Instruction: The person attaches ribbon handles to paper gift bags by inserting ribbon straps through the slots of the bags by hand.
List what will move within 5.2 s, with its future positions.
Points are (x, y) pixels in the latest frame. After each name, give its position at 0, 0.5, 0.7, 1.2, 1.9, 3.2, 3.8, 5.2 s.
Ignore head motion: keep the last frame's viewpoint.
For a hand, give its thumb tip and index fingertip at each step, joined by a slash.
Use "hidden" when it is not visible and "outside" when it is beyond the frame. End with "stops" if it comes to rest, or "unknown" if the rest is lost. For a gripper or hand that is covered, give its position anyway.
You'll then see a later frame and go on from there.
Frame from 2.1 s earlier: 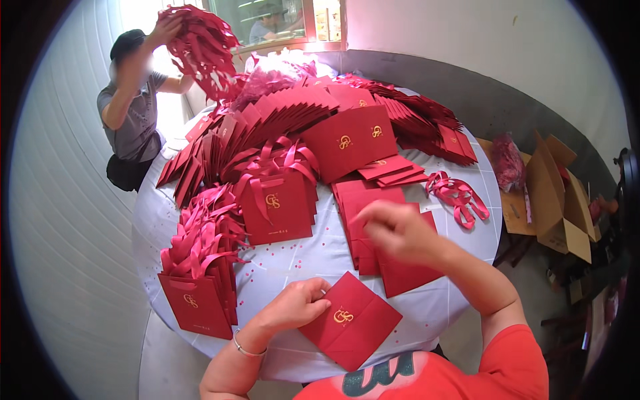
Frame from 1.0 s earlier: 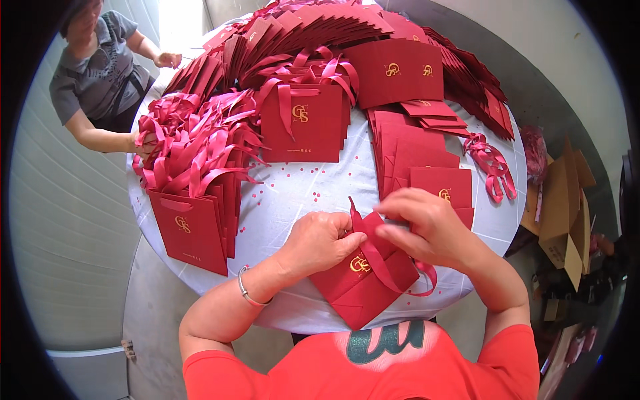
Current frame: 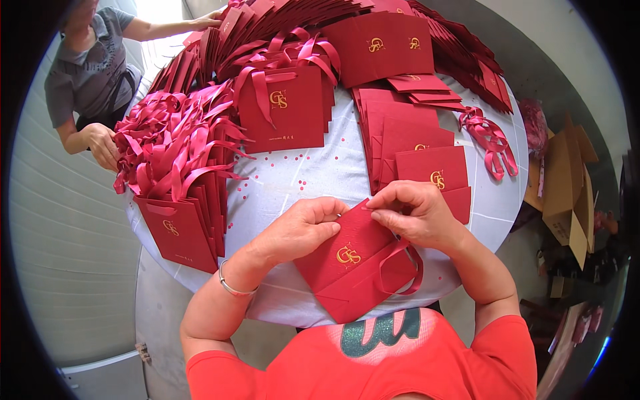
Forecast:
pink satin ribbon handle: (408, 272) (398, 275) (398, 277) (400, 276) (400, 277) (399, 275) (415, 280) (399, 283)
left hand: (340, 227)/(356, 219) (341, 228)/(352, 226) (345, 231)/(351, 227) (344, 231)/(357, 225) (342, 242)/(351, 229) (344, 244)/(362, 225) (345, 253)/(363, 241) (343, 229)/(350, 232)
right hand: (375, 217)/(373, 209) (377, 228)/(372, 222) (380, 236)/(375, 229) (383, 228)/(382, 222) (381, 228)/(379, 222) (376, 221)/(366, 203) (378, 228)/(371, 216) (372, 232)/(368, 226)

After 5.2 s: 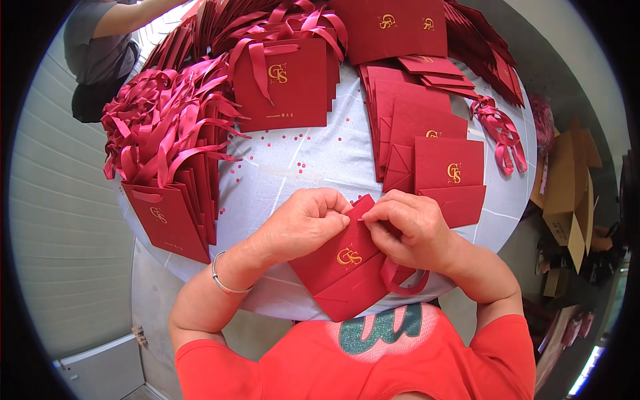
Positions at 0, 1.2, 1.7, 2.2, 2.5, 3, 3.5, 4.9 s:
red paper gift bag with gold logo: (352, 261) (350, 264) (362, 290) (363, 288) (348, 272) (343, 262) stops
pink satin ribbon handle: (402, 280) (400, 270) (406, 275) (376, 273) (371, 259) (377, 244) (380, 236) (357, 244)
left hand: (345, 218)/(351, 222) (346, 214)/(353, 210) (366, 249)/(359, 241) (362, 249)/(353, 240) (347, 221)/(343, 209) (335, 214)/(348, 202) (351, 214)/(353, 207) (312, 229)/(324, 223)
right hand: (376, 223)/(372, 217) (357, 216)/(362, 205) (366, 241)/(344, 234) (344, 173)/(344, 155) (373, 224)/(384, 206) (400, 275)/(410, 271) (440, 238)/(436, 225) (404, 238)/(388, 232)

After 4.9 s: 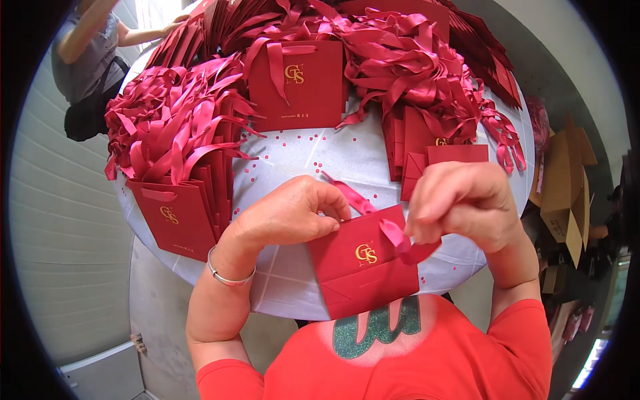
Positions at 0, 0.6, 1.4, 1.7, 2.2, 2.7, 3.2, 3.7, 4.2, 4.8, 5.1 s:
red paper gift bag with gold logo: (365, 262) (374, 265) (370, 272) (366, 274) (376, 268) (388, 269) (388, 267) (388, 265) (368, 265) (359, 264) (359, 265)
pink satin ribbon handle: (394, 234) (386, 227) (367, 195) (366, 194) (379, 237) (383, 265) (379, 275) (375, 255) (366, 240) (357, 233) (360, 234)
left hand: (331, 227)/(341, 221) (340, 231)/(352, 232) (346, 229)/(351, 234) (343, 229)/(350, 234) (341, 236)/(355, 228) (344, 247)/(356, 246) (337, 258)/(350, 254) (341, 257)/(347, 251) (332, 240)/(331, 224) (329, 231)/(331, 216) (332, 232)/(332, 217)
right hand: (437, 226)/(424, 220) (378, 220)/(377, 210) (369, 242)/(366, 234) (366, 244)/(364, 236) (373, 222)/(371, 210) (361, 227)/(347, 219) (351, 241)/(331, 221) (355, 157)/(359, 145) (392, 202)/(393, 200) (357, 169)/(354, 157) (355, 173)/(358, 170)

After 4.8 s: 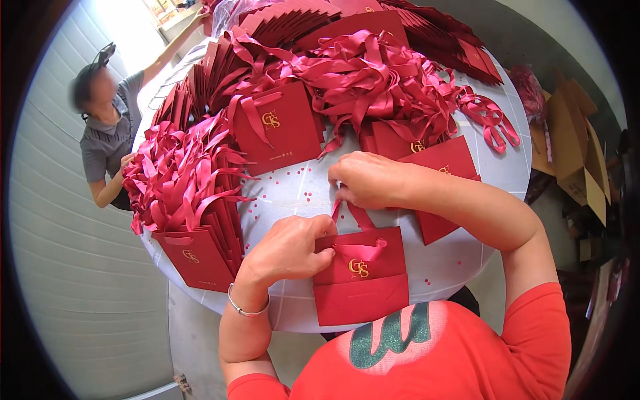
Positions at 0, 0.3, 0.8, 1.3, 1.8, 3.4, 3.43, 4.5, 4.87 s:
red paper gift bag with gold logo: (360, 276) (360, 276) (362, 275) (366, 273) (342, 283) (328, 279) stops
pink satin ribbon handle: (360, 248) (360, 249) (364, 252) (361, 236) (345, 246) (344, 254) stops
left hand: (326, 251)/(328, 238) (329, 251)/(329, 238) (330, 251)/(335, 235) (329, 252)/(336, 237) (312, 248)/(323, 235) (367, 310)/(344, 268) (364, 311)/(342, 270) (366, 307)/(341, 272) (371, 304)/(341, 273)
right hand: (345, 191)/(342, 180) (343, 195)/(346, 191) (343, 181)/(345, 178) (345, 156)/(344, 153) (346, 149)/(349, 145) (355, 183)/(352, 181) (354, 182)/(352, 180) (356, 178)/(354, 173) (351, 201)/(337, 174)

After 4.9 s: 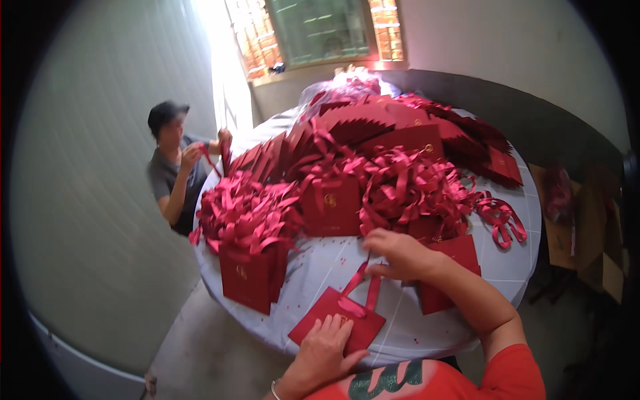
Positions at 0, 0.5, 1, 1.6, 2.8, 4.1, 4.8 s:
red paper gift bag with gold logo: (337, 323) (335, 330) (335, 330) (336, 322) (354, 302) (374, 326) (364, 318)
pink satin ribbon handle: (354, 303) (354, 303) (354, 303) (354, 303) (342, 261) (379, 268) (375, 269)
left hand: (366, 351)/(349, 321) (204, 325)/(201, 315) (251, 308)/(249, 283) (377, 338)/(357, 298) (314, 306)/(320, 286) (373, 314)/(376, 294) (388, 303)/(380, 295)
right hand: (371, 270)/(365, 249) (394, 207)/(374, 207) (493, 171)/(464, 167) (422, 217)/(414, 214) (369, 277)/(364, 268) (406, 227)/(402, 223) (360, 226)/(377, 222)

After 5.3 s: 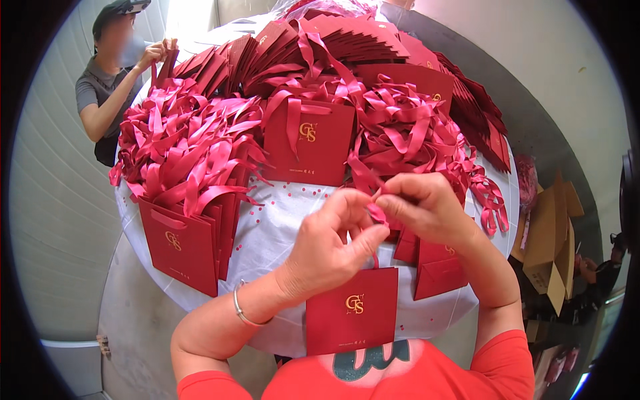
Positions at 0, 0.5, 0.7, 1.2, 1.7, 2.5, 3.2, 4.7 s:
red paper gift bag with gold logo: (352, 311) (352, 311) (352, 311) (352, 311) (357, 312) (359, 308) (347, 318) (375, 321)
pink satin ribbon handle: (375, 209) (386, 182) (415, 226) (407, 252) (440, 253) (437, 256) (430, 260) (405, 298)
left hand: (382, 231)/(371, 210) (312, 159)/(319, 158) (372, 224)/(375, 224) (381, 239)/(385, 245) (363, 269)/(365, 265) (363, 281)/(364, 277) (364, 277)/(366, 273) (374, 293)/(369, 287)
right hand: (378, 204)/(379, 200) (444, 213)/(444, 205) (453, 221)/(457, 183) (409, 251)/(409, 243) (394, 281)/(395, 276) (386, 287)/(391, 281) (380, 285)/(389, 288) (387, 273)/(389, 270)

